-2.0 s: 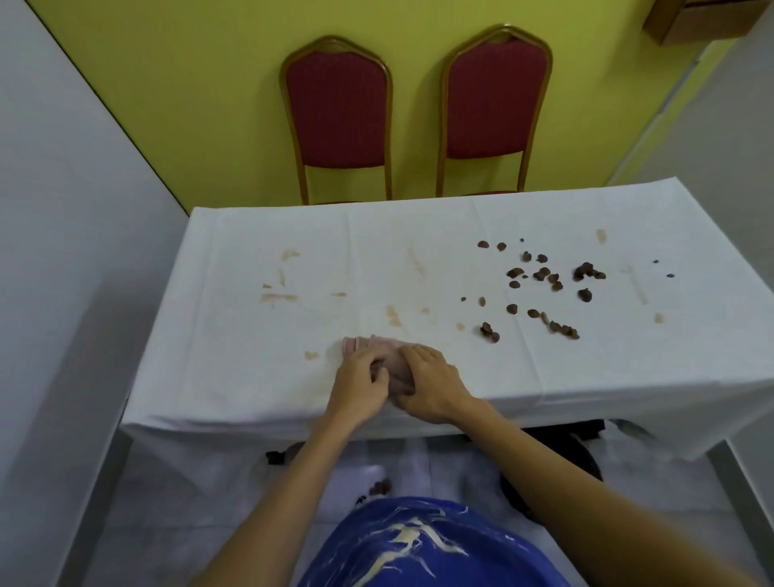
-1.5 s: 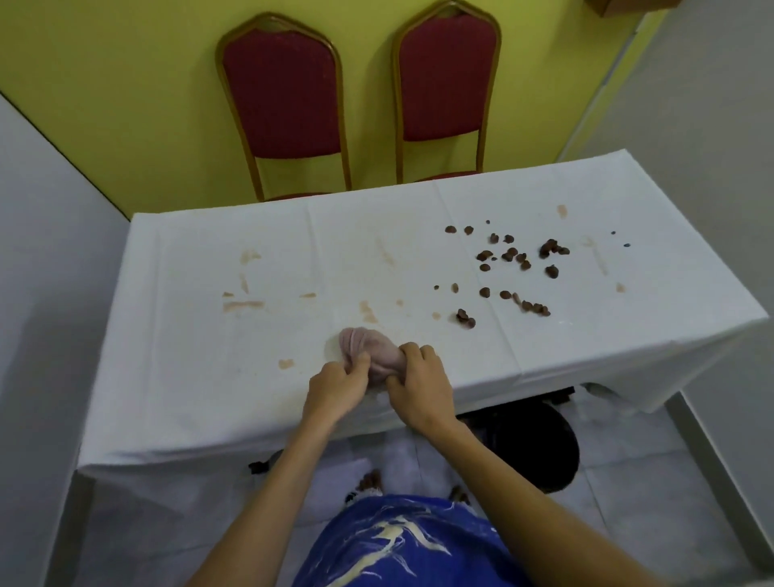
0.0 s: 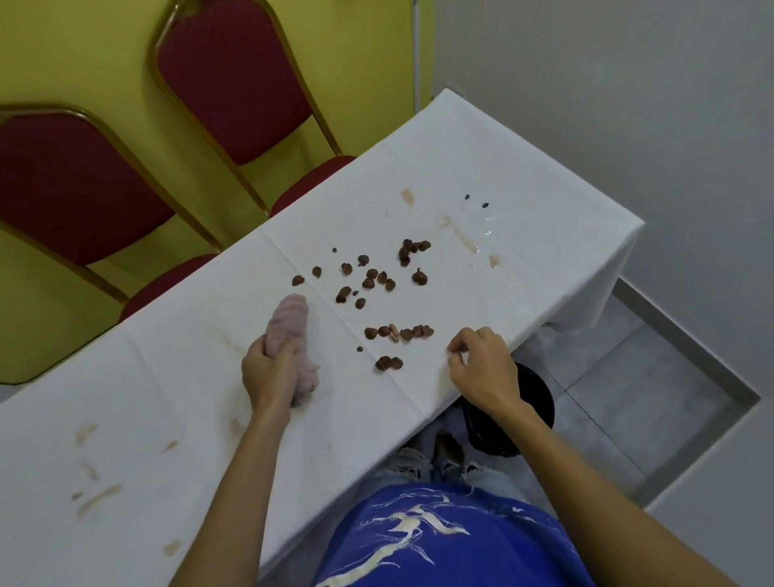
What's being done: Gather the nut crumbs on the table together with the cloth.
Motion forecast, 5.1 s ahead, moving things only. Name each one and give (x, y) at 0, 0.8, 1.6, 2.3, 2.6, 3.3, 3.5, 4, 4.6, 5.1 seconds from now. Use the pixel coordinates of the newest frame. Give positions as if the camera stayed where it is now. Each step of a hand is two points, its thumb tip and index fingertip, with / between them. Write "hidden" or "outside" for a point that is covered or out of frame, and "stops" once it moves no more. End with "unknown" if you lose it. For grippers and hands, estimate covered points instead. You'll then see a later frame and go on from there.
pinkish cloth: (293, 345) (260, 277) (302, 226) (348, 267) (349, 265) (374, 274) (368, 229) (420, 232) (394, 244) (414, 288)
brown nut crumbs: (380, 297) (380, 297) (380, 297) (386, 305) (389, 309) (393, 310) (393, 307) (394, 311) (394, 322) (398, 328)
left hand: (293, 343)/(294, 341) (262, 280)/(255, 273) (292, 232)/(291, 217) (338, 281)/(349, 257) (339, 267)/(346, 257) (360, 282)/(359, 280) (363, 232)/(363, 231) (405, 238)/(409, 234) (384, 247)/(396, 242) (400, 292)/(414, 283)
right hand: (456, 352)/(452, 350) (456, 349)/(455, 344) (457, 367)/(456, 335) (454, 363)/(457, 333) (453, 363)/(459, 333) (454, 368)/(459, 334) stops

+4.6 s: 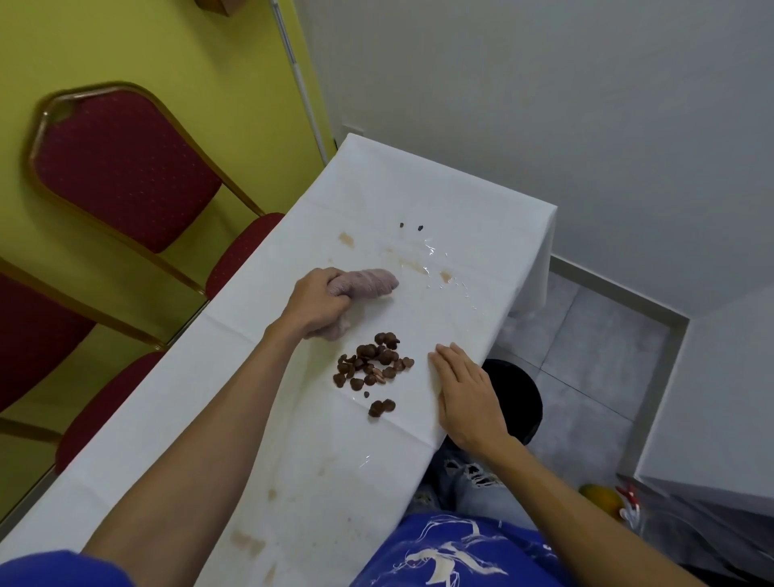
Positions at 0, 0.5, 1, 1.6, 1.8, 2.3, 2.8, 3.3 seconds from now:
pinkish cloth: (351, 290) (383, 326) (323, 352) (336, 331) (346, 295) (391, 200) (415, 219) (370, 307)
left hand: (342, 296)/(352, 288) (371, 334)/(381, 321) (323, 367)/(315, 353) (332, 340)/(330, 329) (344, 297)/(343, 293) (384, 204)/(380, 199) (398, 218)/(416, 211) (350, 307)/(371, 295)
right hand: (447, 389)/(438, 353) (446, 391)/(438, 355) (444, 386)/(438, 355) (442, 388)/(437, 355) (443, 388)/(437, 358) (446, 354)/(438, 342) (441, 346)/(437, 338) (440, 347)/(437, 334)

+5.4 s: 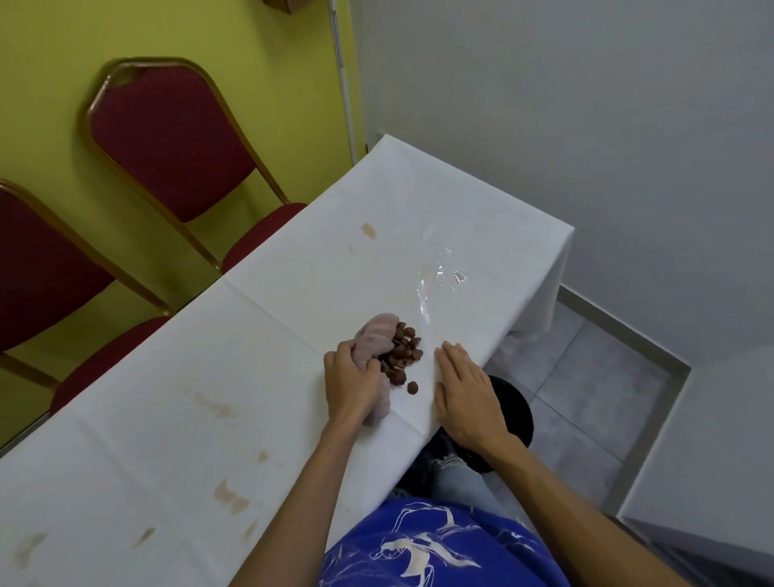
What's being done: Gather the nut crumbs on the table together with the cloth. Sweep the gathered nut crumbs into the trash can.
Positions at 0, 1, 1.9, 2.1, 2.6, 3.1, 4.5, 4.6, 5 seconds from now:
pinkish cloth: (373, 349) (377, 322) (345, 308) (329, 317) stops
trash can with black liner: (502, 418) (502, 418) (502, 418) (502, 418) (502, 418) (502, 418) (535, 438) (547, 442) (570, 449)
left hand: (369, 358)/(362, 347) (368, 319)/(375, 311) (346, 334)/(337, 303) (380, 358)/(376, 330) (490, 411)/(492, 388) (522, 456)/(526, 434) (496, 465)/(485, 431) (507, 477)/(492, 438) (522, 484)/(501, 437)
right hand: (440, 380)/(443, 349) (442, 382)/(446, 347) (443, 381)/(446, 345) (440, 383)/(447, 346) (510, 430)/(505, 397) (566, 478)/(561, 453) (562, 484)/(581, 450) (579, 499)/(593, 462) (649, 520)/(632, 489)

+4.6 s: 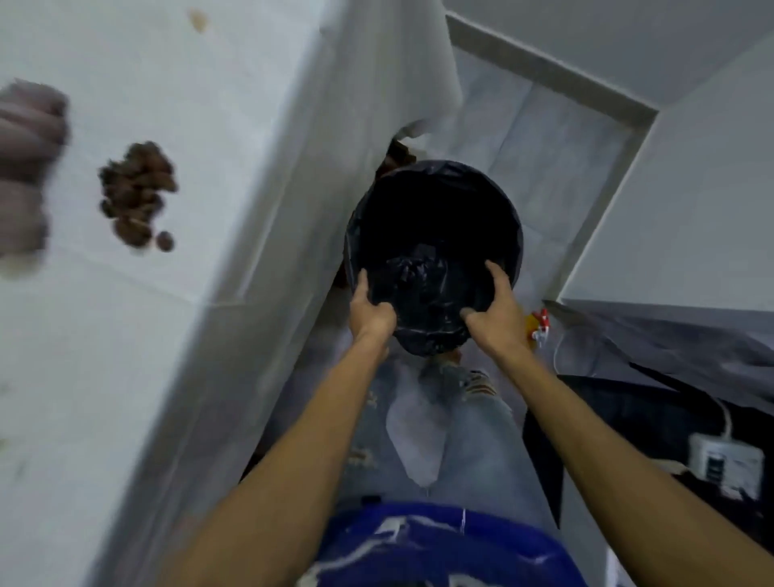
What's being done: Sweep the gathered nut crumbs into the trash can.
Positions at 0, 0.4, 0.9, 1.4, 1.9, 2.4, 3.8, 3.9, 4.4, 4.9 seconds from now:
pinkish cloth: (22, 163) (22, 163) (22, 163) (22, 163) (22, 163) (22, 163) (83, 133) (95, 133) (124, 140) (138, 143)
brown nut crumbs: (137, 194) (137, 194) (137, 194) (137, 194) (137, 194) (137, 194) (140, 193) (144, 193) (158, 199) (171, 203)
trash can with black liner: (433, 254) (426, 263) (398, 293) (353, 302) (348, 303) (341, 302) (352, 287) (351, 287) (347, 289) (336, 283)
left hand: (379, 311)/(362, 270) (347, 328)/(324, 273) (304, 390)/(278, 321) (303, 418)/(260, 360) (290, 408)/(263, 358) (217, 341)/(209, 293) (39, 145)/(32, 114) (52, 149)/(44, 118) (82, 153)/(83, 116) (100, 158)/(102, 126)
right hand: (466, 311)/(486, 263) (516, 326)/(498, 293) (450, 376)/(451, 315) (410, 351)/(403, 305) (398, 355)/(373, 342) (402, 349)/(374, 331) (417, 334)/(389, 300) (418, 337)/(387, 302) (413, 334)/(383, 304) (402, 315)/(367, 290)

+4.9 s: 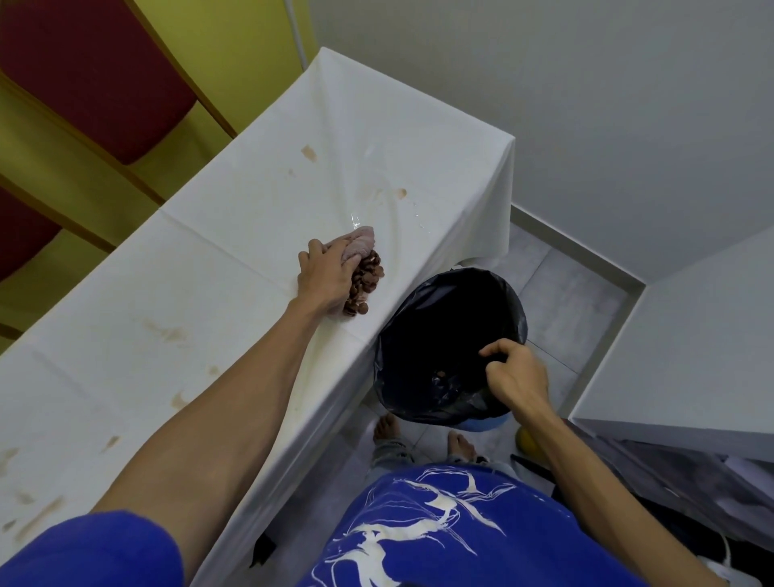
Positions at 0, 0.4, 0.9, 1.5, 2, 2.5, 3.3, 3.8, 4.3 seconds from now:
pinkish cloth: (354, 247) (356, 249) (417, 288) (341, 258) (404, 298) (341, 258) (332, 276) (332, 276) hidden
brown nut crumbs: (365, 281) (367, 281) (418, 323) (443, 362) stops
trash can with black liner: (450, 346) (444, 342) (446, 342) (450, 347) (455, 346) (454, 351) (502, 339) (511, 342) (483, 330)
left hand: (354, 253)/(351, 237) (355, 255)/(352, 240) (414, 290)/(415, 273) (334, 257)/(334, 246) (395, 282)/(402, 279) (348, 275)/(341, 253) (447, 379)/(443, 343) (459, 360)/(458, 332) (445, 349)/(438, 330)
right hand: (496, 370)/(478, 351) (488, 360)/(474, 338) (491, 363)/(477, 342) (500, 371)/(485, 347) (506, 371)/(490, 346) (511, 382)/(494, 356) (552, 400)/(537, 369) (547, 388)/(545, 368) (514, 360)/(516, 346)

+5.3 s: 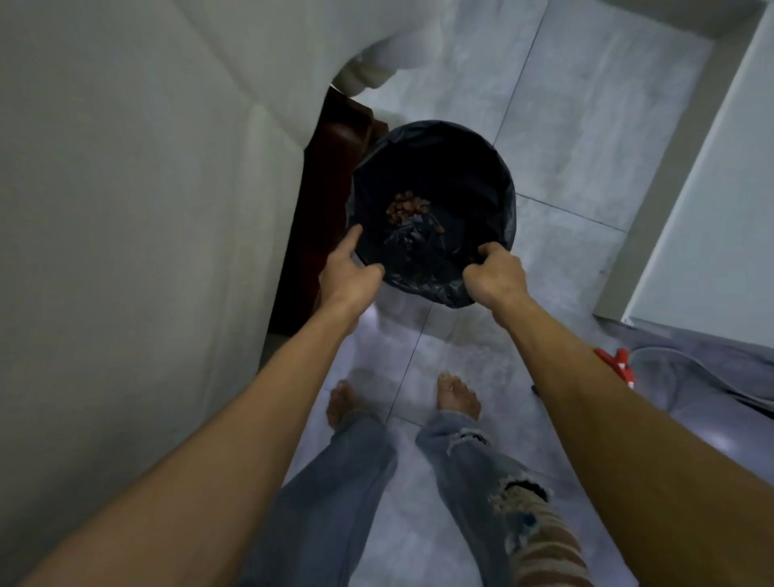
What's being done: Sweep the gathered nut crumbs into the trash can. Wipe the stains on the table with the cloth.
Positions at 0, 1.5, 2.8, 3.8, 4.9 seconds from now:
trash can with black liner: (432, 212) (427, 191) stops

